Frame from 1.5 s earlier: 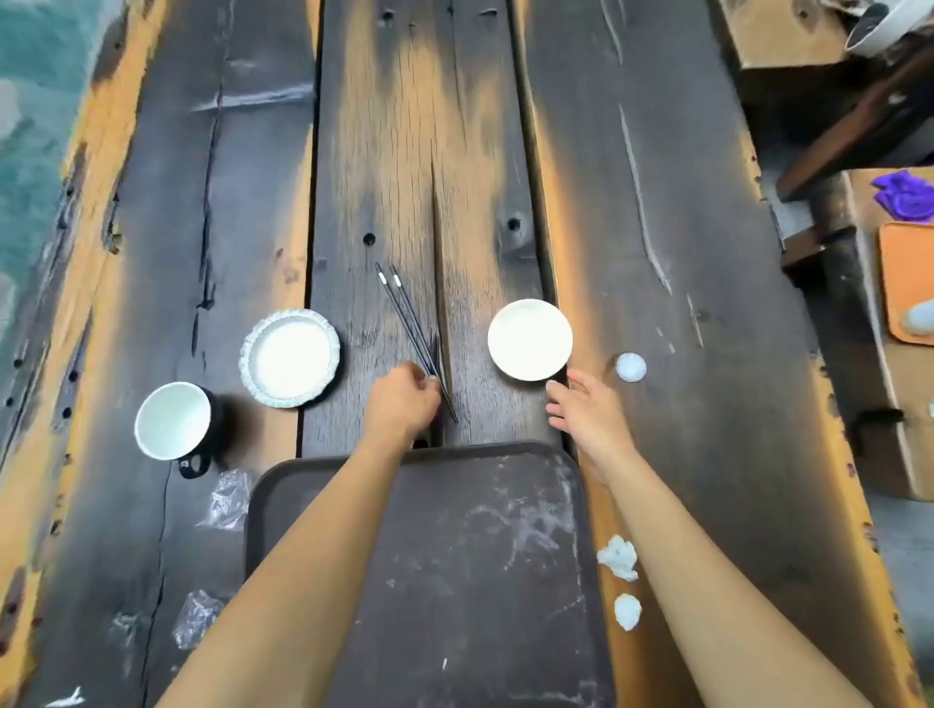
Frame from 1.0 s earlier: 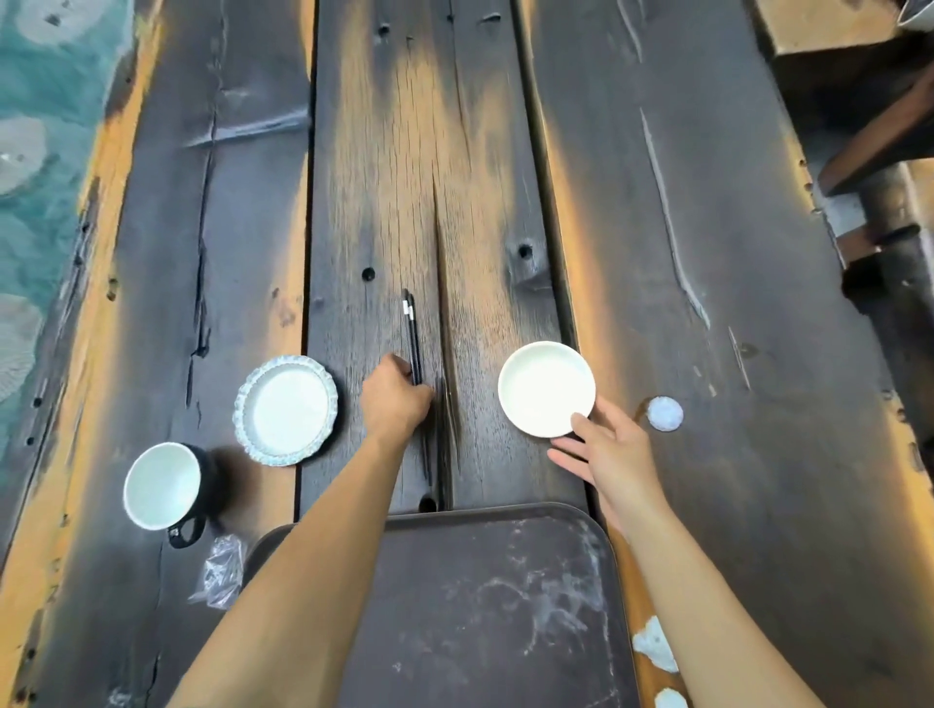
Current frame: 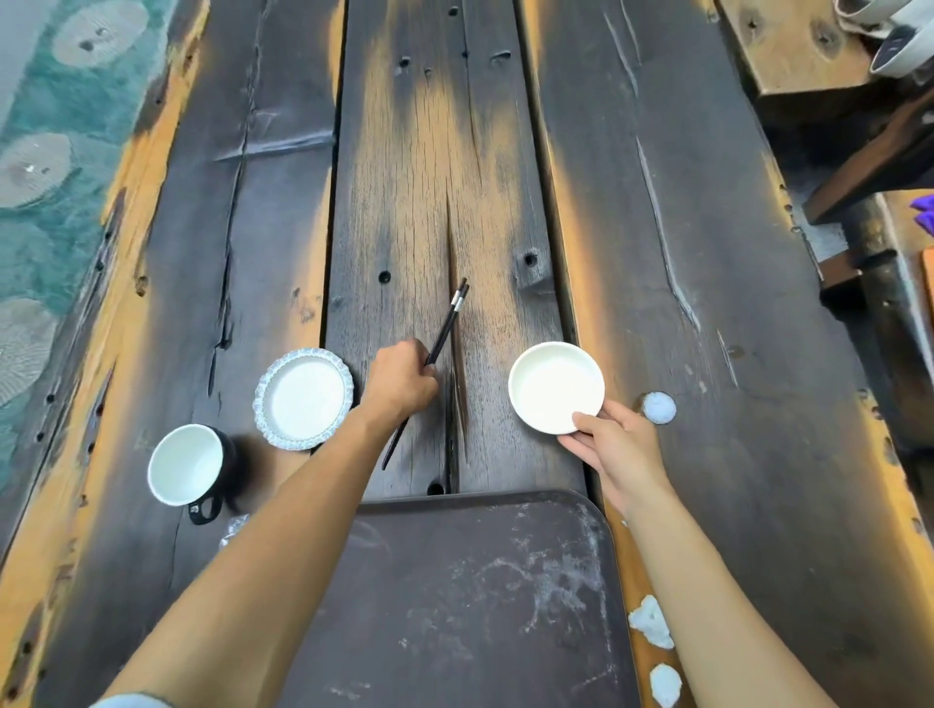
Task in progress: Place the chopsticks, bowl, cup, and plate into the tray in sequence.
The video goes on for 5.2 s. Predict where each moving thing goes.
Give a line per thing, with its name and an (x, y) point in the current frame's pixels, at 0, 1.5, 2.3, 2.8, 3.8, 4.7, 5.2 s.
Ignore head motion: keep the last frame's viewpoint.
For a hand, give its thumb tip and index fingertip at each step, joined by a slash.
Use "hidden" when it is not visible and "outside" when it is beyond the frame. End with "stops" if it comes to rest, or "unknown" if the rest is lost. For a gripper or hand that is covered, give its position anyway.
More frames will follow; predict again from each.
pair of black chopsticks: (426, 371) (415, 521) stops
white bowl: (556, 388) (554, 540) stops
black cup with white interior: (190, 466) (190, 466) (190, 466) (190, 466) (188, 463) (168, 500) (154, 579)
small plate with patterned rim: (304, 399) (304, 399) (304, 399) (304, 399) (307, 396) (296, 414) (315, 549)
left hand: (426, 367)/(421, 368) (413, 526)/(430, 516) (418, 518)/(431, 511) (360, 537)/(358, 514) (208, 500)/(216, 510) (154, 551)/(177, 550) (140, 648)/(167, 641)
right hand: (574, 419)/(576, 393) (574, 582)/(578, 542) (578, 569)/(585, 536) (548, 505)/(549, 469) (333, 416)/(347, 414) (321, 443)/(329, 439) (343, 595)/(348, 594)

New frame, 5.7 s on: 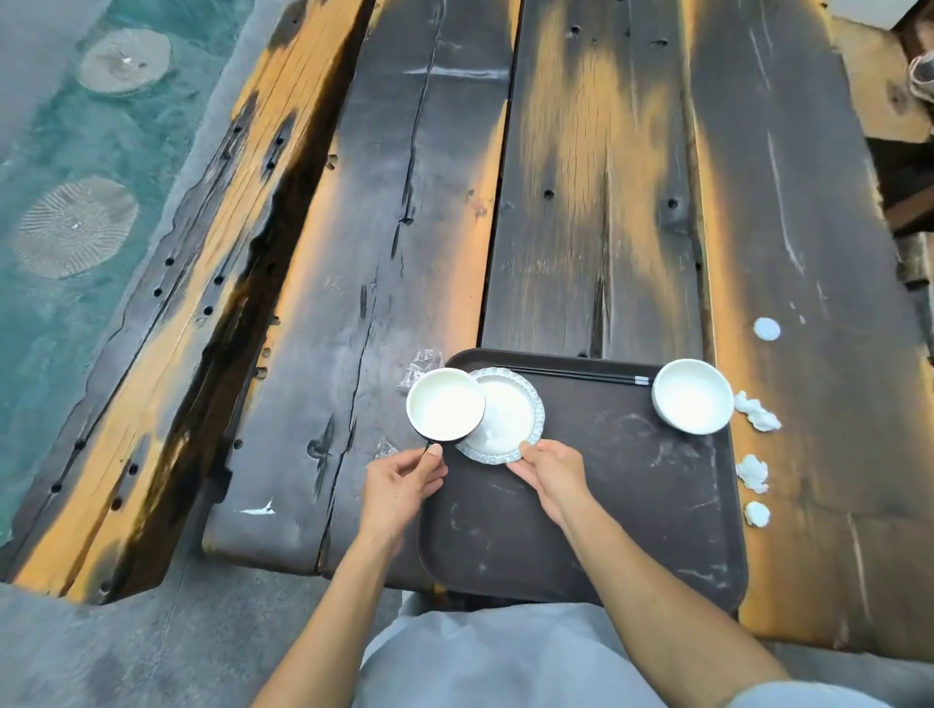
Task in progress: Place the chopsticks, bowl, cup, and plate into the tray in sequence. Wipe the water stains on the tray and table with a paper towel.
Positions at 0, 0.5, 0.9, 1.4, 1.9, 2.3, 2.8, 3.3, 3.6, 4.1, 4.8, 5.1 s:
black cup with white interior: (445, 406) (477, 407) (494, 402) stops
elongated crumpled white tissue: (757, 413) (757, 413) (757, 413) (757, 413) (757, 413) (757, 413) (757, 413) (757, 413) (757, 413) (750, 409) (688, 482) (687, 482)
crumpled white tissue: (753, 473) (753, 473) (753, 473) (753, 473) (753, 473) (753, 473) (753, 473) (746, 468) (766, 453) (746, 414) (683, 488) (682, 487)
left hand: (436, 449)/(441, 452) (468, 445)/(475, 452) (490, 443)/(496, 446) (487, 439)/(497, 453) (487, 438)/(493, 449) (503, 463)/(482, 461) (639, 498)/(618, 445) (640, 500)/(613, 447) (636, 500)/(611, 446) (634, 499)/(612, 445) (622, 521)/(615, 464) (620, 521)/(614, 465)
right hand: (522, 447)/(522, 449) (513, 440)/(519, 440) (534, 408)/(526, 410) (523, 412)/(527, 407) (520, 412)/(524, 405) (574, 424)/(569, 413) (765, 523)/(759, 494) (753, 481)/(744, 450) (775, 464)/(762, 441) (769, 433)/(748, 404) (694, 506)/(681, 464) (688, 518)/(677, 463)

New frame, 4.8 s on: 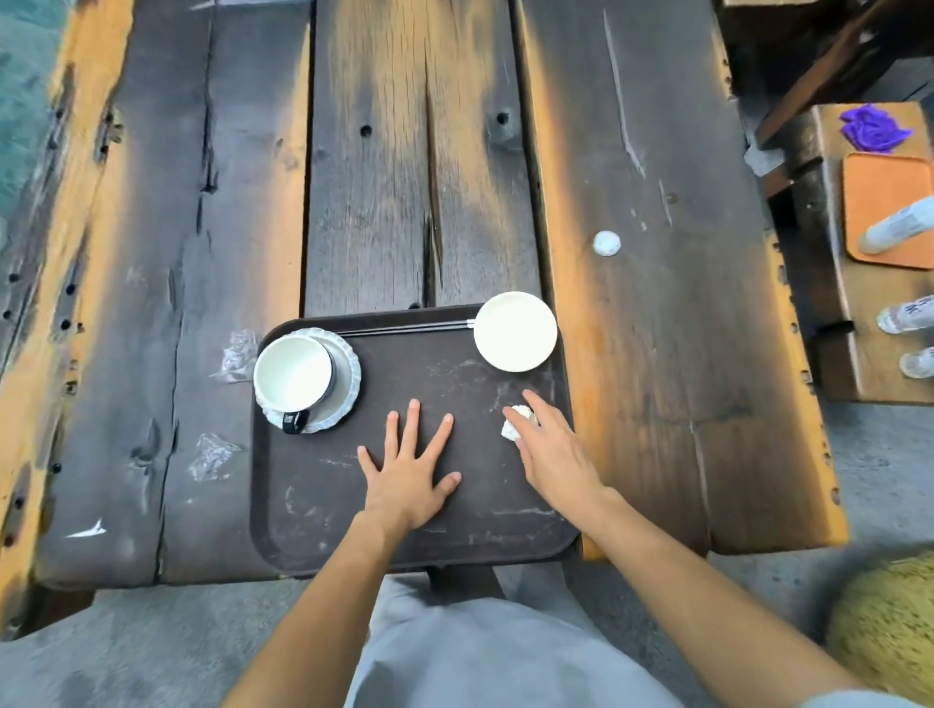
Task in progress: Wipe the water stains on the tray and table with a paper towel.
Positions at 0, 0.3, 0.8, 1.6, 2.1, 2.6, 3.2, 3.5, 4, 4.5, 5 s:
elongated crumpled white tissue: (518, 420) (515, 421) hidden hidden hidden (531, 435) stops
clear plastic wrapper: (236, 356) (236, 356) (236, 356) (228, 361) (206, 363) (262, 458) (292, 482) (297, 473) (302, 471) (301, 471) (314, 461)
clear plastic wrapper: (213, 457) (213, 457) (213, 457) (205, 455) (182, 465) (254, 498) (277, 507) (275, 496) (286, 491) stops
left hand: (457, 472)/(447, 416) (454, 473)/(445, 417) (390, 479)/(387, 449) (218, 457)/(194, 446) (186, 465)/(170, 466) (245, 491)/(252, 485) (243, 514)/(238, 478) (278, 530)/(277, 479) (292, 516)/(299, 480) (287, 506)/(300, 483) (307, 507)/(296, 471)
right hand: (525, 444)/(508, 404) (520, 457)/(500, 404) (476, 460)/(466, 419) (211, 355)/(222, 332) (201, 347)/(205, 341) (261, 467)/(261, 464) (291, 494)/(304, 495) (293, 485)/(306, 494) (297, 488)/(311, 467) (305, 484)/(304, 454) (312, 480)/(308, 450)

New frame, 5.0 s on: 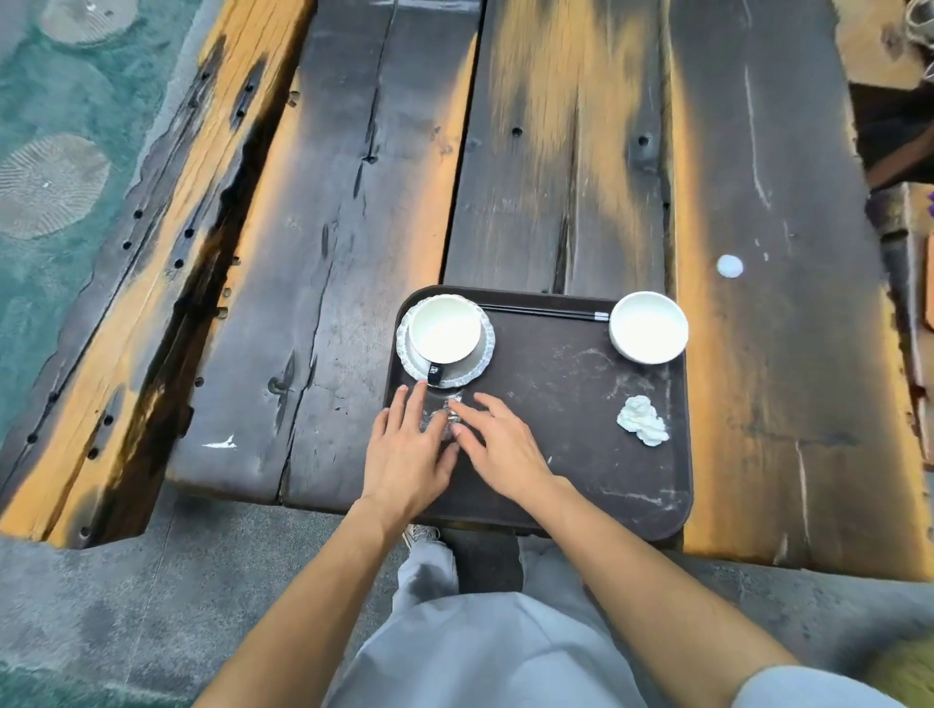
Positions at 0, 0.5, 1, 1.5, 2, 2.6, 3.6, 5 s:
small white tissue wad: hidden hidden (695, 372) (789, 273) (813, 231) (779, 264) (760, 261) (765, 240)
left hand: (447, 451)/(437, 418) (562, 435)/(569, 396) (580, 411)/(573, 381) (655, 256)/(649, 240) (674, 257)/(679, 225) stops
right hand: (459, 426)/(453, 400) (643, 419)/(651, 389) (693, 383)/(699, 377) (795, 279)/(793, 264) (815, 226)/(813, 224) (784, 264)/(778, 259) (764, 257)/(760, 254) (771, 239)/(763, 236)

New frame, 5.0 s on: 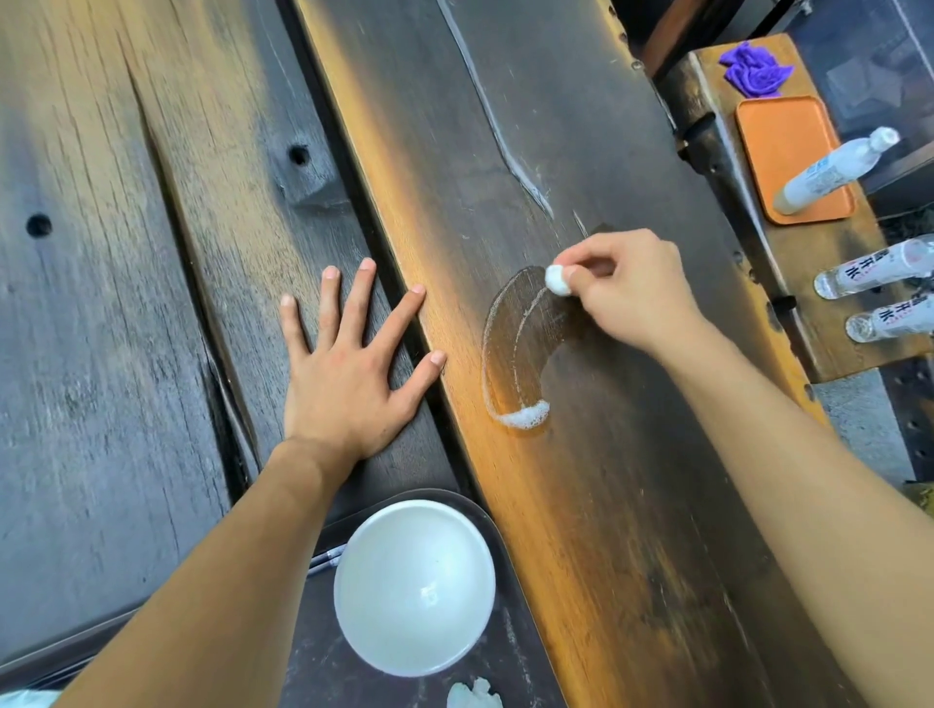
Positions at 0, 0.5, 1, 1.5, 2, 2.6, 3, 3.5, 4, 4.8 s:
small white tissue wad: (559, 279) (577, 243) (569, 249) (577, 231) (552, 287) (549, 314) (543, 471) (555, 509) (520, 446) outside
left hand: (433, 354)/(412, 286) (433, 354)/(412, 286) (433, 354)/(413, 287) (433, 354)/(412, 287) (432, 356)/(412, 288) (430, 353)/(410, 288) (430, 353)/(408, 288) (420, 348)/(408, 289) (331, 404)/(329, 343) outside
right hand: (566, 274)/(553, 271) (591, 237)/(574, 227) (567, 254)/(564, 243) (573, 226)/(571, 224) (552, 284)/(549, 277) (551, 312)/(545, 300) (550, 469)/(533, 461) (564, 506)/(543, 496) (536, 444)/(519, 437) outside

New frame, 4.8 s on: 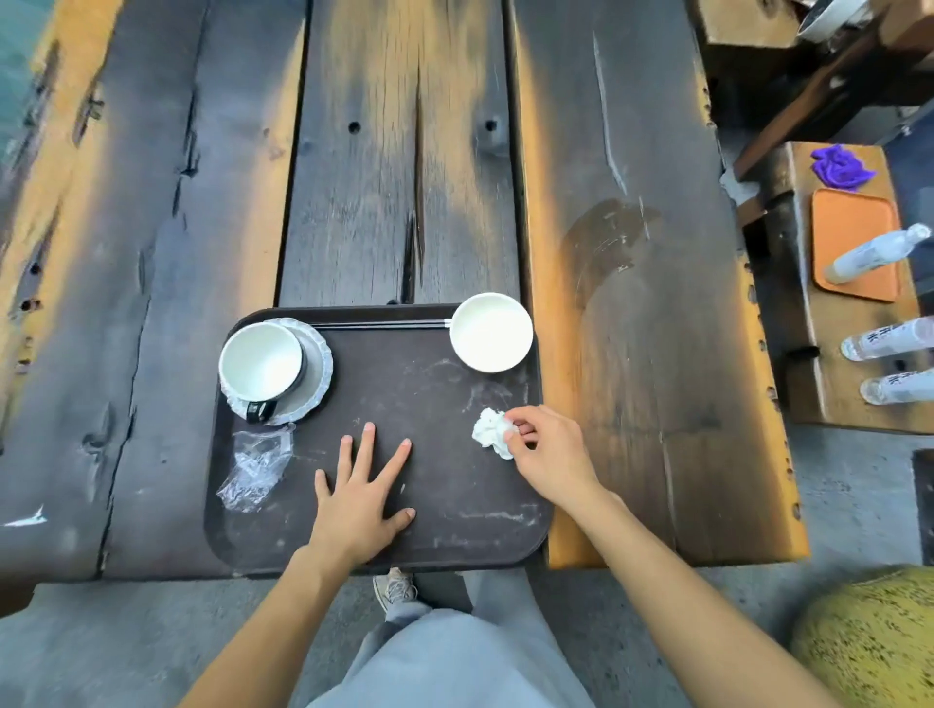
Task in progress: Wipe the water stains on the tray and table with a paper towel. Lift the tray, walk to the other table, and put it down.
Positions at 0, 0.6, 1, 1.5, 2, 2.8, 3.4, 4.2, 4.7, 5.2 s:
pair of black chopsticks: (372, 324) (372, 324) (372, 324) (375, 325) (369, 324) (173, 447) outside outside outside outside
white bowl: (490, 333) (490, 333) (490, 333) (491, 333) (490, 332) (312, 386) outside hidden outside outside
black cup with white interior: (261, 363) (261, 363) (261, 363) (271, 357) (264, 353) (35, 571) outside outside outside outside
small plate with patterned rim: (277, 372) (277, 372) (277, 372) (286, 367) (279, 365) (86, 570) outside outside outside outside
dark brown tray: (379, 435) (379, 435) (379, 435) (390, 435) (386, 425) (287, 568) outside outside outside outside
elongated crumpled white tissue: (499, 438) (499, 438) (499, 438) (503, 439) (503, 439) (406, 509) outside outside outside outside
crumpled white tissue: (489, 428) (489, 428) (489, 428) (494, 427) (493, 427) (390, 495) outside outside outside outside
clear plastic wrapper: (263, 454) (263, 454) (263, 454) (269, 452) (264, 452) outside outside outside outside outside
clear plastic wrapper: (245, 486) (245, 486) (245, 486) (250, 485) (250, 490) outside outside outside outside outside
left hand: (412, 509)/(405, 441) (391, 495)/(385, 449) (148, 466)/(162, 467) (220, 436)/(226, 439) (213, 430)/(217, 445) outside outside outside outside outside
right hand: (509, 432)/(502, 421) (495, 431)/(502, 412) (543, 444)/(546, 441) (535, 415)/(540, 415) (535, 406)/(537, 412) (424, 428)/(437, 439) (63, 629)/(106, 631) outside outside outside

